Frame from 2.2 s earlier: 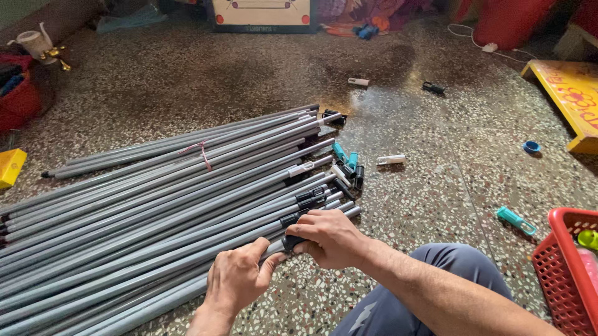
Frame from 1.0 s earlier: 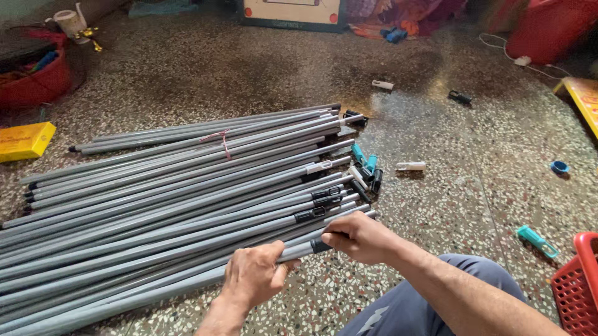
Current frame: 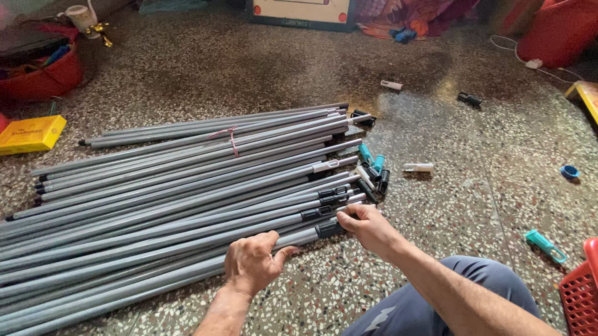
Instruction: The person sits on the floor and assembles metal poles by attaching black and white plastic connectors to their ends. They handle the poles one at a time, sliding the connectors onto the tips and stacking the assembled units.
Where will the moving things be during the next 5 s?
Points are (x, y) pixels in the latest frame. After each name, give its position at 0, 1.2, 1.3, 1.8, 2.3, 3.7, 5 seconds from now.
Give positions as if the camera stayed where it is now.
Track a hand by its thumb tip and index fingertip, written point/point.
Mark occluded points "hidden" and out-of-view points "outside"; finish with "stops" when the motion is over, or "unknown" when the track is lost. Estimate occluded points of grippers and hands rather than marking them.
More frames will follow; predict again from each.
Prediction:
grey metal pole: (163, 278) (171, 254) (173, 255) (184, 248) (177, 234) (174, 252) (187, 221)
black plastic connector: (330, 229) (326, 213) (323, 215) (329, 175) stops
grey metal pole: hidden hidden hidden hidden hidden (223, 255) (239, 247)
left hand: (298, 250)/(270, 255) (250, 239)/(243, 217) (248, 241)/(239, 214) (243, 243)/(238, 210) (221, 225)/(221, 206) (240, 242)/(228, 239) (227, 209)/(230, 200)
right hand: (337, 215)/(342, 228) (335, 205)/(336, 208) (334, 208)/(335, 209) (330, 228)/(342, 219) (329, 242)/(326, 210) (313, 231)/(316, 212) (316, 228)/(316, 212)

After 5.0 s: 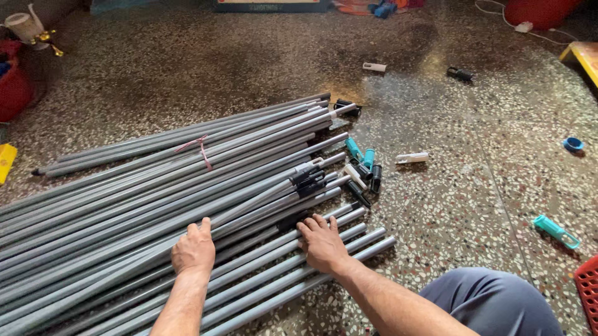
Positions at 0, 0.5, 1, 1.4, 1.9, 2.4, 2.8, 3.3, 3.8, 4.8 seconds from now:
grey metal pole: (154, 257) (157, 250) (122, 270) stops
grey metal pole: (220, 272) (220, 272) (201, 277) (204, 247) outside (12, 311) (108, 285) (156, 312) (192, 307) (174, 307)
left hand: (202, 232)/(205, 221) (214, 234)/(207, 213) (232, 278)/(208, 266) (212, 261)/(192, 263) outside/(5, 198) outside (67, 283)/(81, 278) (177, 265)/(151, 256) (279, 277)/(282, 257) (265, 267)/(269, 248)
right hand: (301, 243)/(299, 223) (301, 247)/(301, 229) (307, 236)/(295, 228) (319, 200)/(328, 169) outside/(229, 309) (234, 323)/(242, 294) (309, 245)/(312, 228) (313, 250)/(317, 243) (305, 278)/(296, 260) (343, 215)/(350, 214)

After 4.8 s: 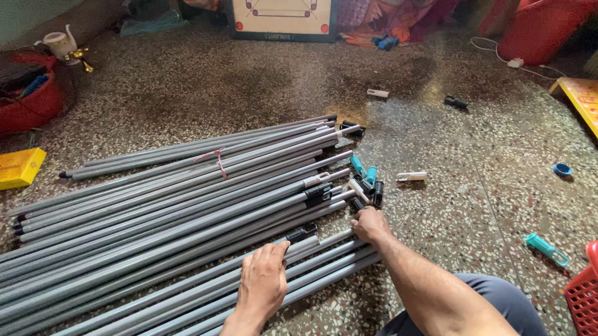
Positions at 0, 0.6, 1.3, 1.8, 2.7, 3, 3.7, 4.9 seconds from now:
grey metal pole: (196, 296) (194, 300) (190, 312) (191, 316) (184, 316) (176, 315) (174, 312) (154, 328)
black plastic connector: (358, 205) (333, 220) (339, 249) (335, 251) (334, 250) (332, 251) (329, 253) (323, 263)
left hand: (283, 262)/(287, 244) (296, 262)/(290, 245) (297, 268)/(286, 266) (298, 269)/(285, 274) (301, 268)/(295, 260) (300, 268)/(295, 254) (300, 261)/(292, 249) (310, 278)/(303, 257)
right hand: (351, 222)/(358, 222) (334, 231)/(329, 213) (336, 262)/(325, 243) (331, 261)/(317, 243) (329, 264)/(318, 245) (328, 265)/(316, 245) (324, 266)/(314, 244) (316, 268)/(310, 260)

